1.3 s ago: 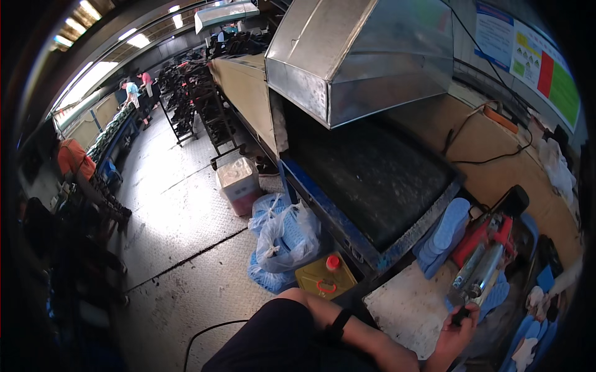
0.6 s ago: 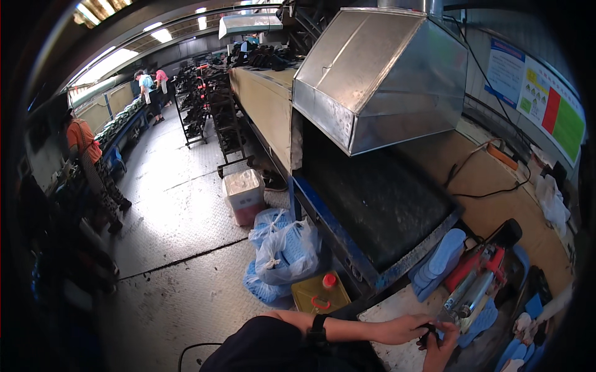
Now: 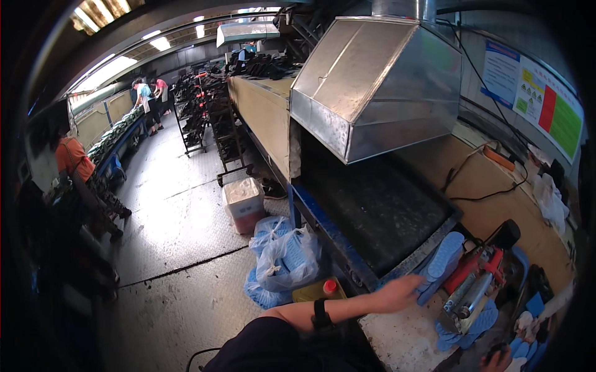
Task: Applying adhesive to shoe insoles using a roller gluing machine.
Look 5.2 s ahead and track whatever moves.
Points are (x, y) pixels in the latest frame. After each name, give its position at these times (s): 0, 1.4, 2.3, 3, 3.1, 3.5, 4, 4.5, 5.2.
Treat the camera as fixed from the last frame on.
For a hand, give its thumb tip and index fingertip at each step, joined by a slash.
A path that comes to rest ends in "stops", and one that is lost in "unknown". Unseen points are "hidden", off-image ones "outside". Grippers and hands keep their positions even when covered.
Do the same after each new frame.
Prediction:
stack of blue insoles: (444, 258) (444, 258) (442, 254) (445, 249) (444, 248) (411, 305) (407, 330) stops
stack of blue insoles: hidden (436, 266) (436, 266) (436, 266) (436, 266) (436, 266) (436, 266) (437, 266) (402, 319)
left hand: (414, 294)/(424, 279) (377, 274)/(387, 262) (431, 279)/(436, 254) (432, 266)/(434, 249) (431, 266)/(433, 250) (366, 323)/(389, 305) (431, 295)/(430, 287) (431, 282)/(432, 275) (382, 317)/(392, 307)

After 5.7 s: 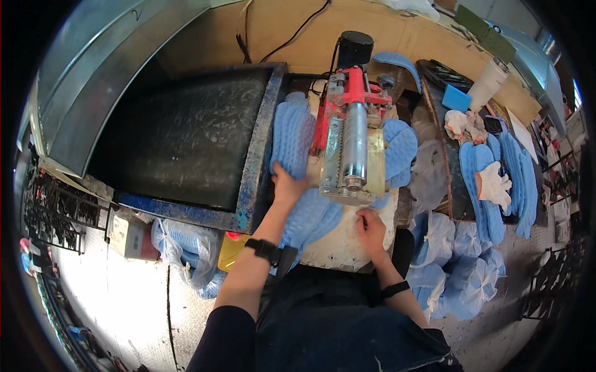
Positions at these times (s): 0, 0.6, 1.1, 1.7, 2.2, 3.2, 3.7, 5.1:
stack of blue insoles: (399, 156) (399, 156) (399, 156) (393, 157) (381, 150) (419, 220) (419, 221) (358, 240)
stack of blue insoles: (397, 128) (397, 128) (397, 128) (397, 128) (397, 128) (397, 128) (397, 128) (390, 151)
left hand: (306, 180)/(275, 159) (288, 156)/(276, 138) (230, 196)/(233, 190) (230, 197)/(234, 191) (231, 197)/(234, 191) (232, 197)/(234, 191) (232, 198)/(235, 191) (236, 200)/(240, 193)
right hand: (360, 218)/(360, 214) (361, 211)/(362, 207) (364, 157)/(376, 151) (384, 153)/(399, 150) (367, 152)/(387, 149) (404, 283)/(411, 271) (416, 235)/(412, 219) (389, 148)/(412, 145)

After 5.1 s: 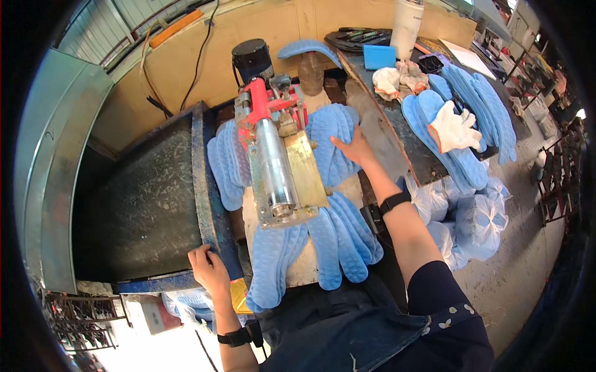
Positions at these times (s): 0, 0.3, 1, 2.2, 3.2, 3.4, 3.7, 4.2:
stack of blue insoles: (268, 262) (268, 262) (268, 262) (268, 262) (297, 258) (264, 233) (280, 220) (281, 228)
stack of blue insoles: (332, 141) (326, 130) (322, 114) (338, 125) stops
white work glove with orange cuff: (386, 82) (386, 82) (386, 82) (345, 80) (354, 245) (353, 246) (356, 248) (317, 247)
left hand: (207, 253)/(207, 246) (209, 254)/(208, 247) (207, 255)/(206, 248) (212, 251)/(209, 244) (303, 256)/(277, 233) (273, 234)/(242, 220) (284, 221)/(246, 204) (321, 280)/(324, 267)
right hand: (332, 138)/(356, 122) (315, 150)/(338, 114) (311, 123)/(333, 92) (356, 77)/(360, 78) (338, 222)/(340, 212) (339, 223)/(341, 213) (345, 221)/(344, 212) (337, 236)/(332, 210)

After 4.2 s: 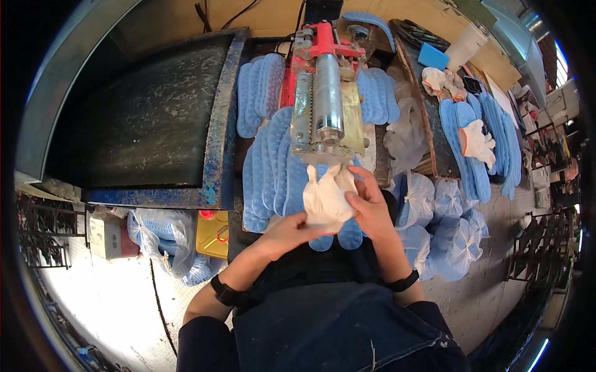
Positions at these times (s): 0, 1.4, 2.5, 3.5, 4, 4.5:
white work glove with orange cuff: (328, 198) (293, 219) (250, 184) (234, 170) (241, 181) (252, 182)
left hand: (322, 234)/(324, 223) (292, 231)/(289, 230) (236, 173)/(255, 152) (228, 147)/(246, 119) (262, 166)/(252, 133) (254, 182)/(242, 160)
right hand: (350, 193)/(352, 168) (306, 232)/(309, 230) (260, 235)/(267, 233) (251, 233)/(256, 227) (265, 246)/(268, 240) (267, 218)/(265, 209)

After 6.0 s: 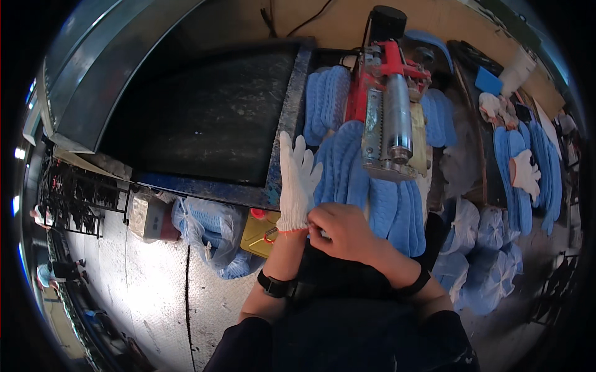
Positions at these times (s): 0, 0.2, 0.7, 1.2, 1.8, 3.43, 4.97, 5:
white work glove with orange cuff: (297, 186) (293, 198) (295, 185) (284, 191) hidden hidden hidden hidden
left hand: (282, 148)/(284, 135) (288, 158)/(285, 138) (262, 149)/(287, 123) (255, 164)/(274, 125) (279, 143)/(270, 125) (294, 138)/(293, 125) (288, 145)/(287, 134) (289, 144)/(288, 133)
right hand: (311, 230)/(317, 220) (314, 253)/(315, 246) (309, 238)/(307, 226) (309, 260)/(315, 255) outside (484, 332)/(458, 326) unknown

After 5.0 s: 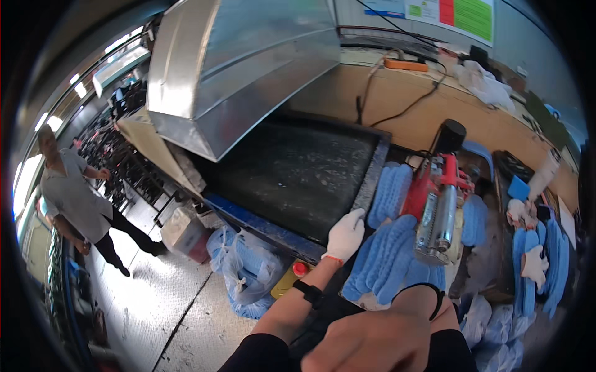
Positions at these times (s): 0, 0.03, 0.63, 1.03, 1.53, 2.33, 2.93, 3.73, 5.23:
left hand: (360, 220)/(361, 211) (361, 220)/(361, 211) (360, 217)/(361, 208) (360, 220)/(361, 210) (361, 216)/(363, 207) (400, 258)/(402, 236) (395, 255)/(391, 246) (364, 232)/(362, 210) (372, 235)/(372, 207)
right hand: outside outside outside outside (397, 308)/(398, 294) (405, 288)/(428, 266) (405, 285)/(428, 263) (408, 290)/(428, 271) (414, 290)/(434, 272)

